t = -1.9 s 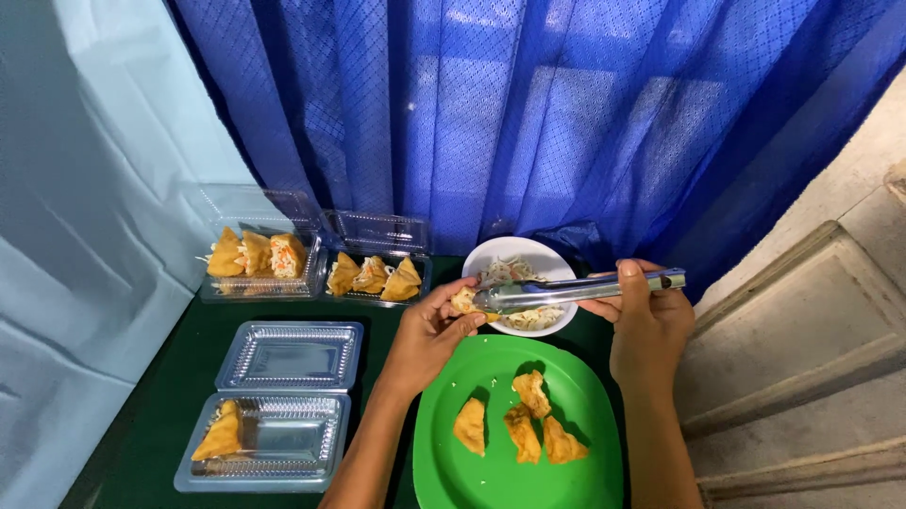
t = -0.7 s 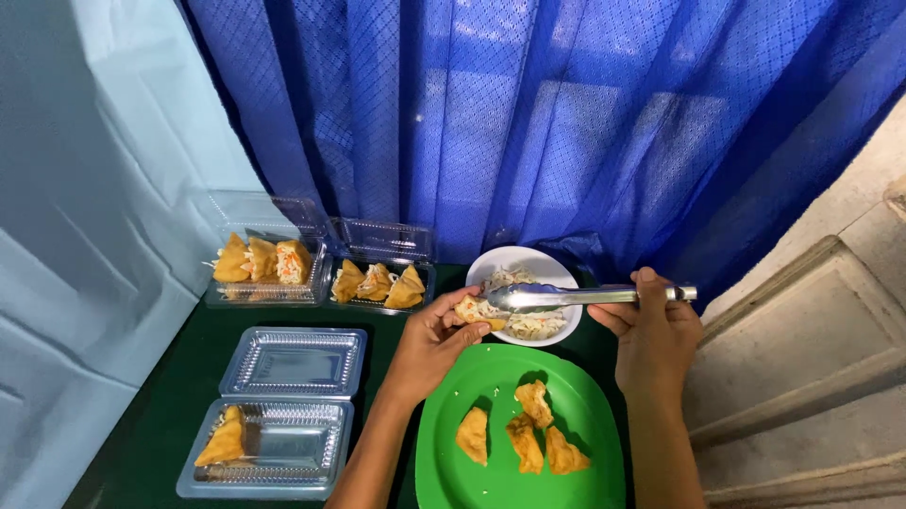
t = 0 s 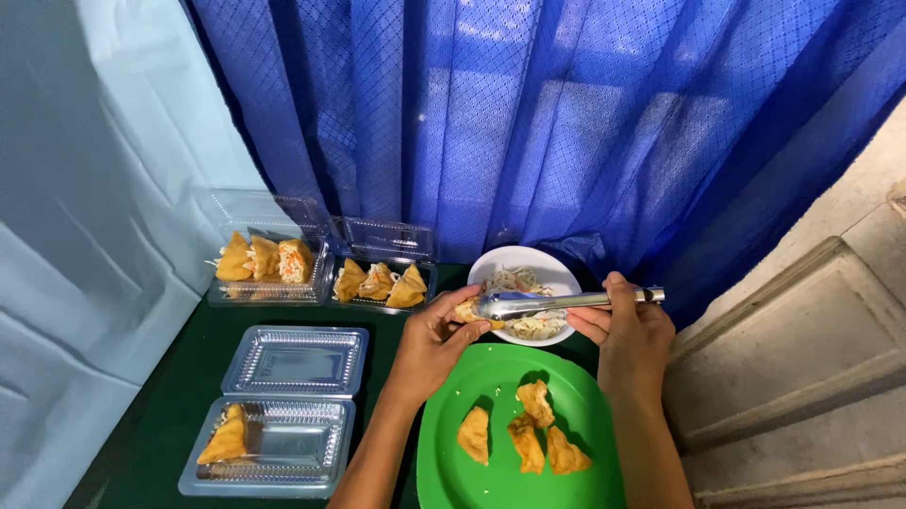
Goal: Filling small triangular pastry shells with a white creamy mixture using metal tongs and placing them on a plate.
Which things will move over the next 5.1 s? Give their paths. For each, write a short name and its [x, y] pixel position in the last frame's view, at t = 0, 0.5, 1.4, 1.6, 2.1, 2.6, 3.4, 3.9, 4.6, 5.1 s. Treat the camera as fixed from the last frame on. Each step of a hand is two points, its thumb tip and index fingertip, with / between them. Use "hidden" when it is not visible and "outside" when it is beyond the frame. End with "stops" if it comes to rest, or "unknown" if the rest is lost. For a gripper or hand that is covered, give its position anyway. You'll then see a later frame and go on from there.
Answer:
metal tongs: [569, 301] [577, 297] [592, 294] [586, 296] [596, 296] [604, 296] [572, 301] [588, 299] [605, 291] [595, 294]
right hand: [617, 277]/[607, 288] [634, 275]/[623, 284] [655, 277]/[638, 284] [648, 276]/[633, 284] [662, 278]/[649, 289] [665, 277]/[652, 287] [626, 276]/[615, 286] [650, 277]/[636, 287] [664, 277]/[651, 291] [654, 274]/[639, 288]

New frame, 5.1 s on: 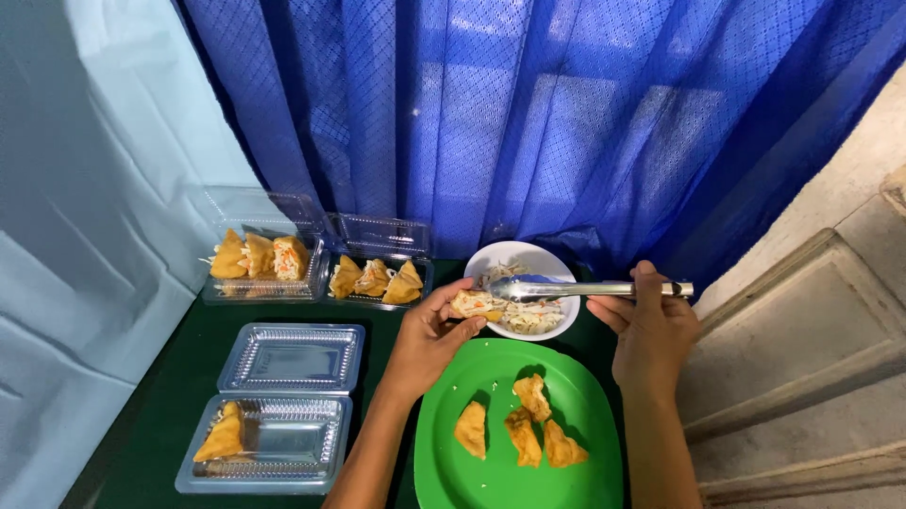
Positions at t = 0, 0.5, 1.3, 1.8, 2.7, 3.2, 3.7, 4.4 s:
right hand: [649, 268]/[634, 282] [643, 269]/[632, 283] [645, 273]/[631, 279] [651, 273]/[636, 271] [626, 272]/[620, 273] [653, 271]/[640, 274] [638, 274]/[629, 275] [639, 273]/[628, 275]

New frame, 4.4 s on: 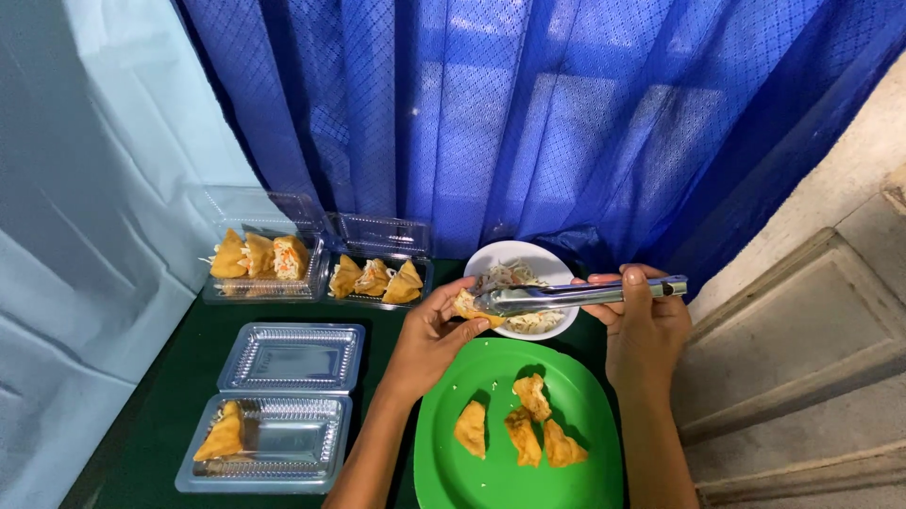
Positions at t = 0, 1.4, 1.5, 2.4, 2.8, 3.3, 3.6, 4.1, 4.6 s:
metal tongs: [582, 294] [569, 293] [570, 294] [574, 333] [572, 363] [552, 453] stops
triangular fried pastry shell: [474, 310] [475, 312] [475, 313] [465, 323] [430, 417] [416, 456] [413, 464] [413, 474] [409, 465]
left hand: [492, 330]/[477, 282] [489, 327]/[477, 282] [489, 328]/[477, 283] [482, 339]/[462, 286] [442, 433]/[416, 376] [430, 473]/[395, 413] [427, 482]/[391, 421] [433, 497]/[390, 425] [427, 486]/[386, 421]
right hand: [640, 272]/[629, 274] [622, 272]/[614, 276] [625, 272]/[617, 275] [594, 331]/[623, 320] [610, 361]/[644, 348] [706, 495]/[723, 484] outside/[688, 504] outside/[696, 503] outside

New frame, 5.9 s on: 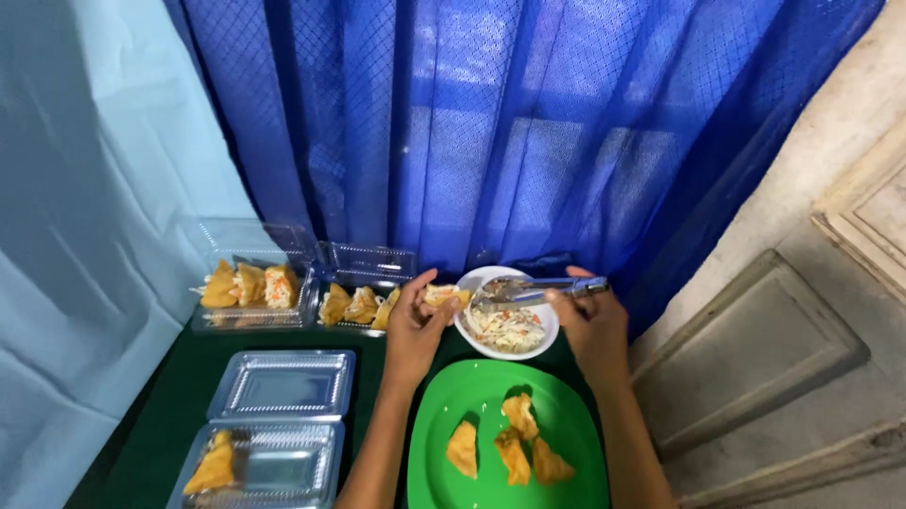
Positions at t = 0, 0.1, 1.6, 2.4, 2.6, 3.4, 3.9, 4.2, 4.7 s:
metal tongs: [541, 290] [545, 289] [548, 290] [562, 292] [573, 289] [568, 292] [580, 289] [579, 287] [553, 285]
right hand: [547, 300]/[566, 281] [540, 303]/[555, 284] [547, 298]/[568, 288] [566, 291]/[583, 288] [581, 289]/[602, 286] [574, 303]/[598, 290] [594, 287]/[607, 287] [597, 291]/[614, 285] [562, 285]/[576, 283]

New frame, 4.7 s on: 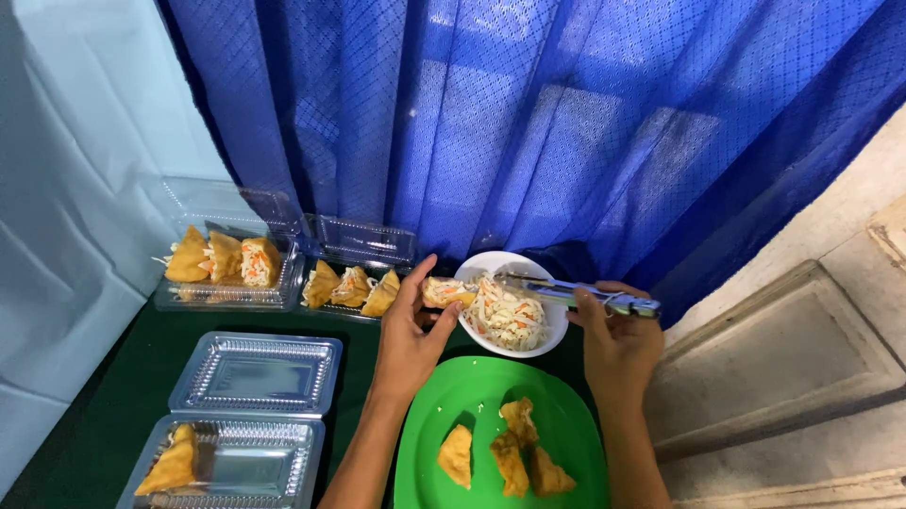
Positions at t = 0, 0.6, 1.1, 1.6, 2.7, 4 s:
metal tongs: [578, 293] [593, 291] [547, 294] [586, 290] [572, 302] [564, 307]
triangular fried pastry shell: [447, 294] [448, 294] [447, 294] [447, 293] [465, 302] [450, 293]
right hand: [582, 291]/[597, 289] [615, 284]/[623, 288] [548, 296]/[571, 285] [613, 281]/[616, 286] [614, 296]/[611, 298] [579, 297]/[590, 295]

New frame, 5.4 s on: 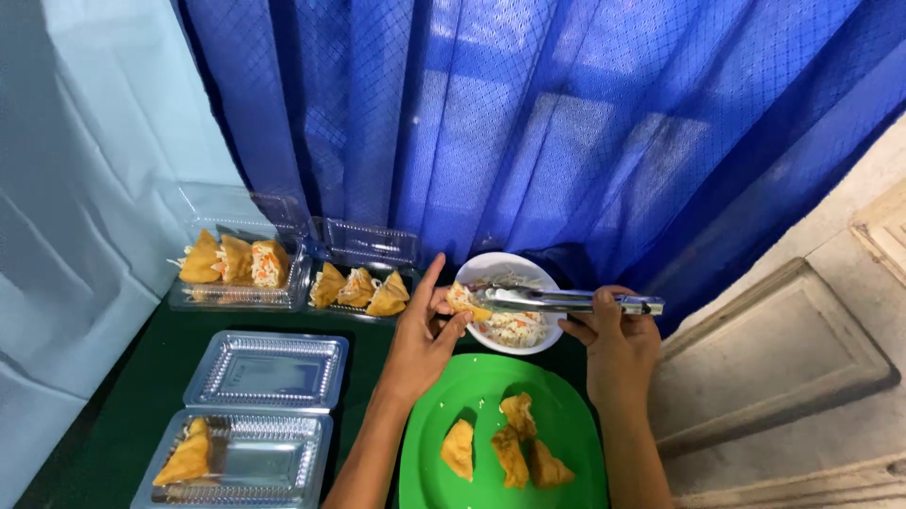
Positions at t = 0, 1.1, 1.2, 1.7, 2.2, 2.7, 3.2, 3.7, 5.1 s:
metal tongs: [569, 301] [572, 301] [573, 301] [570, 303] [576, 298] [577, 301] [594, 296] [547, 298] [576, 293]
triangular fried pastry shell: [466, 303] [473, 302] [475, 302] [468, 299] [469, 296] [469, 295] [460, 288] stops
left hand: [466, 318]/[438, 260] [475, 312]/[465, 286] [476, 314]/[468, 285] [487, 327]/[459, 274] [483, 325]/[463, 276] [483, 329]/[464, 280] [469, 321]/[447, 275] stops
right hand: [606, 292]/[606, 297] [617, 294]/[618, 299] [616, 294]/[616, 299] [615, 295]/[613, 302] [627, 294]/[625, 300] [626, 290]/[626, 300] [632, 290]/[630, 297] [544, 300]/[558, 289] [605, 281]/[613, 284]

